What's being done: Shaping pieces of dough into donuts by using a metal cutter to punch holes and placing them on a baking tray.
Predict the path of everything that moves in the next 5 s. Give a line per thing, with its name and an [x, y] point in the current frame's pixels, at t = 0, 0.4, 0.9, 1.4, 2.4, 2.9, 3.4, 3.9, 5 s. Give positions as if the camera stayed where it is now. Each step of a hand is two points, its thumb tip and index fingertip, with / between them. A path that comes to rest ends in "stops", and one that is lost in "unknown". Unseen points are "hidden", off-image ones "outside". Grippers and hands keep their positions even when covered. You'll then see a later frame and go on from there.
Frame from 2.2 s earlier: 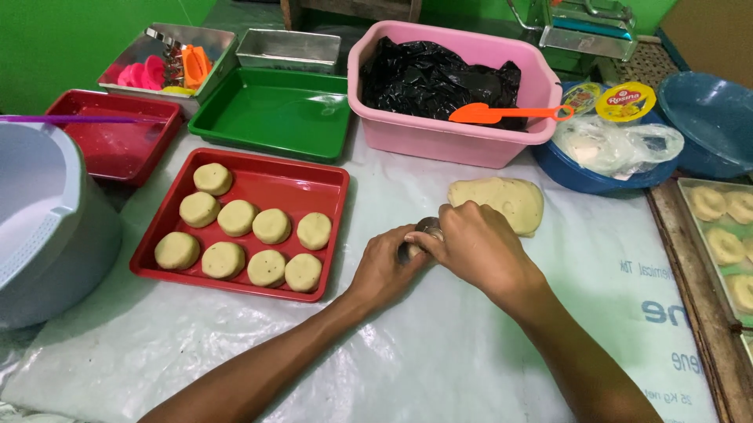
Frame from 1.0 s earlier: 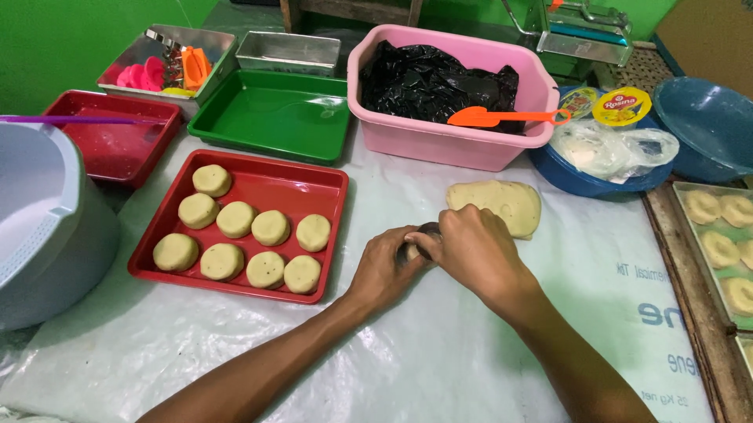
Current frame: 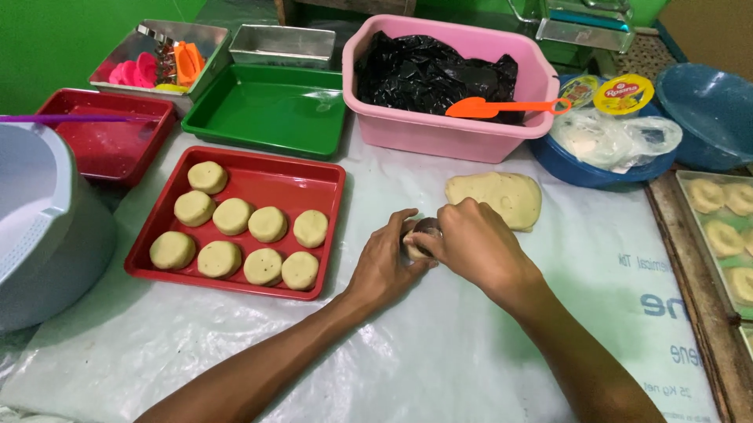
metal cone-shaped hole cutter: [427, 231] [431, 240] [423, 235] [427, 237] [427, 239] [430, 235] [427, 237] [459, 221] [474, 231]
left hand: [429, 265]/[417, 214] [428, 266]/[416, 214] [430, 266]/[416, 217] [426, 267]/[416, 219] [433, 264]/[420, 222] [429, 265]/[419, 218] [429, 265]/[421, 221] [432, 272]/[422, 248] [457, 304]/[436, 237]
right hand: [415, 244]/[450, 243] [446, 269]/[424, 228] [422, 259]/[429, 229] [424, 262]/[414, 219] [439, 262]/[416, 226] [428, 254]/[433, 224] [424, 254]/[430, 222] [449, 241]/[457, 205] [466, 244]/[470, 228]

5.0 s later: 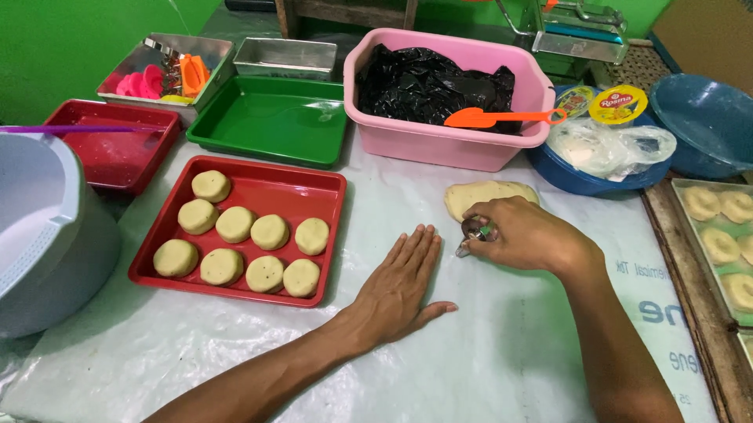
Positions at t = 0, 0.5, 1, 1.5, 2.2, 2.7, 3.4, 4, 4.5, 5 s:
metal cone-shaped hole cutter: [474, 233] [476, 240] [477, 253] [476, 252] hidden hidden [461, 257] stops
round piece of dough: hidden hidden hidden [431, 251] [427, 248] [426, 252] [427, 228] [420, 227] [544, 234] outside
left hand: [459, 305]/[437, 239] [460, 311]/[439, 239] [461, 311]/[440, 240] [456, 295]/[426, 232] [440, 273]/[407, 234] [429, 275]/[419, 238] [425, 247]/[413, 213] [415, 235]/[408, 216] [541, 264]/[525, 225] outside/[730, 392]
right hand: [467, 246]/[471, 230] [471, 257]/[476, 236] [482, 271]/[479, 245] [472, 264]/[475, 239] [441, 249]/[432, 233] [429, 260]/[419, 237] [434, 225]/[432, 217] [438, 241]/[426, 211] [552, 232]/[537, 219] outside

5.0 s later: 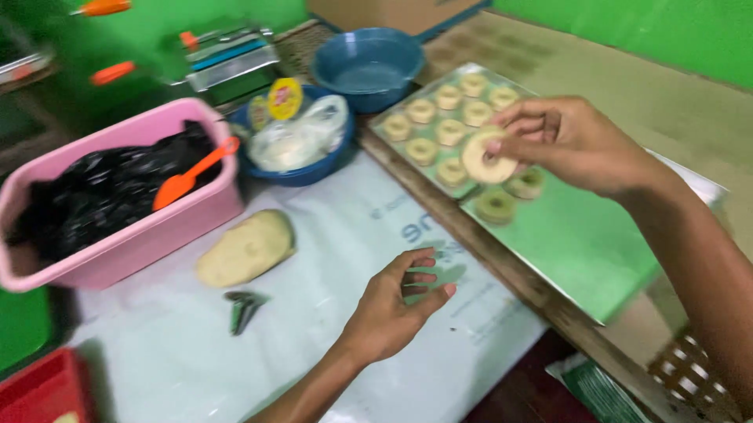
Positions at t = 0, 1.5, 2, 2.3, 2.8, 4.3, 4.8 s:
round piece of dough: [489, 155] [551, 161] [550, 159] [546, 162] hidden hidden hidden
left hand: [448, 293]/[432, 256] [527, 329]/[539, 266] [526, 326]/[533, 263] [516, 359]/[523, 286] [299, 404]/[301, 357] [146, 413]/[157, 401] [148, 405]/[151, 390]
right hand: [498, 154]/[488, 131] [565, 154]/[560, 152] [565, 154]/[560, 153] [568, 134]/[568, 132] [411, 159]/[404, 154] outside outside

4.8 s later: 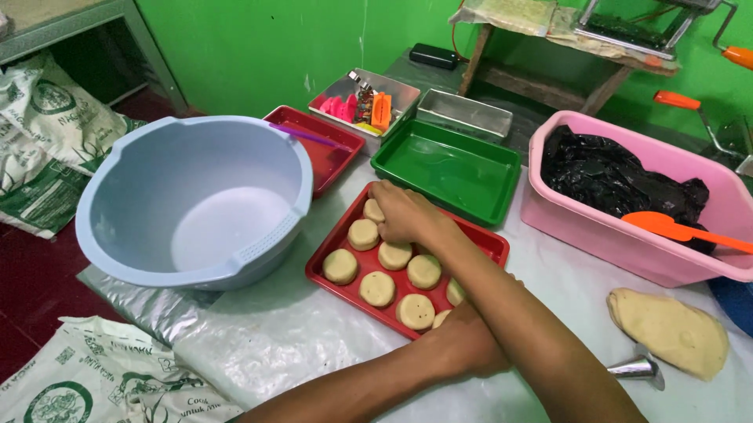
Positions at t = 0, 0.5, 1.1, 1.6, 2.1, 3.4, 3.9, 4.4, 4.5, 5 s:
metal cone-shaped hole cutter: [639, 369] [639, 369] [639, 369] [639, 369] [639, 369] [639, 369] [639, 369] [661, 321] [660, 309] [619, 304]
round piece of dough: [375, 210] [379, 208] [385, 214] [503, 221] [621, 301] [600, 298] [577, 312] stops
left hand: [523, 336]/[519, 324] [524, 335]/[520, 317] [528, 335]/[526, 310] [532, 305]/[543, 279] [643, 307]/[627, 291] [645, 330]/[616, 289] [585, 335]/[602, 299] [604, 342]/[586, 302] [603, 344]/[587, 302] [597, 342]/[583, 304]
right hand: [382, 228]/[376, 201] [387, 225]/[381, 199] [389, 218]/[397, 208] [516, 223]/[522, 205] [657, 312]/[648, 279] [668, 327]/[672, 284] [667, 372]/[649, 327] [664, 343]/[662, 297] [661, 330]/[663, 283] [629, 327]/[616, 286]

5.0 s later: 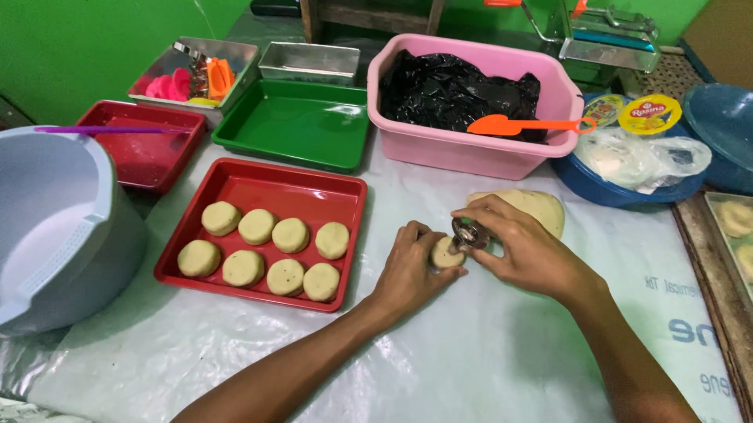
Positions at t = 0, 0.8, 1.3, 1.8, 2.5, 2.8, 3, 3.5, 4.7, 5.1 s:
metal cone-shaped hole cutter: [466, 234] [454, 242] [455, 243] [452, 248] [453, 239] [453, 240] [455, 243] [441, 241] [453, 244] [456, 249]
left hand: [458, 275]/[444, 241] [458, 262]/[449, 243] [446, 258]/[447, 246] [449, 273]/[441, 224] [450, 272]/[439, 225] stops
right hand: [473, 254]/[456, 218] [474, 255]/[440, 238] [477, 260]/[440, 239] [472, 260]/[438, 246] [443, 252]/[457, 216] [439, 245]/[457, 215] [462, 266]/[445, 229] [430, 261]/[441, 221] [439, 257]/[455, 223] [468, 265]/[443, 238]

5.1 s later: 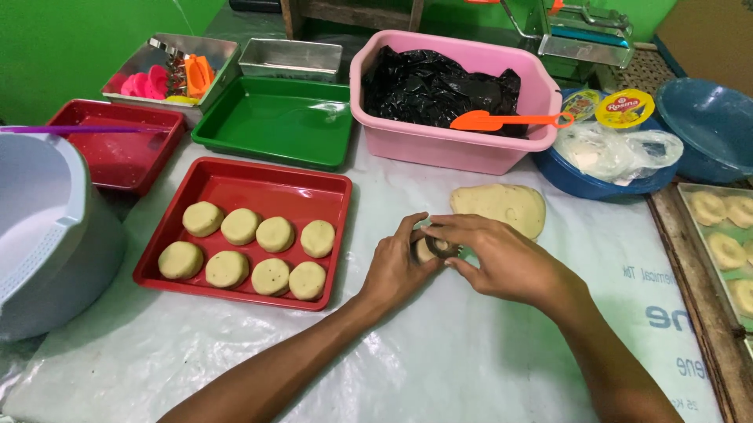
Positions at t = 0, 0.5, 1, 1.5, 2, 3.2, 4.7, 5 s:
metal cone-shaped hole cutter: [442, 244] [434, 237] [440, 243] [442, 240] [443, 242] [475, 216] [485, 254] [487, 251]
left hand: [439, 262]/[427, 218] [439, 260]/[427, 218] [438, 265]/[427, 219] [438, 262]/[427, 217] [443, 265]/[430, 217] [446, 265]/[433, 230] [442, 251]/[420, 234] [438, 251]/[424, 239]
right hand: [455, 260]/[430, 234] [435, 254]/[432, 222] [452, 269]/[425, 221] [436, 255]/[441, 223] [460, 260]/[437, 230] [462, 238]/[470, 196] [489, 261]/[478, 248] [479, 249]/[472, 231]

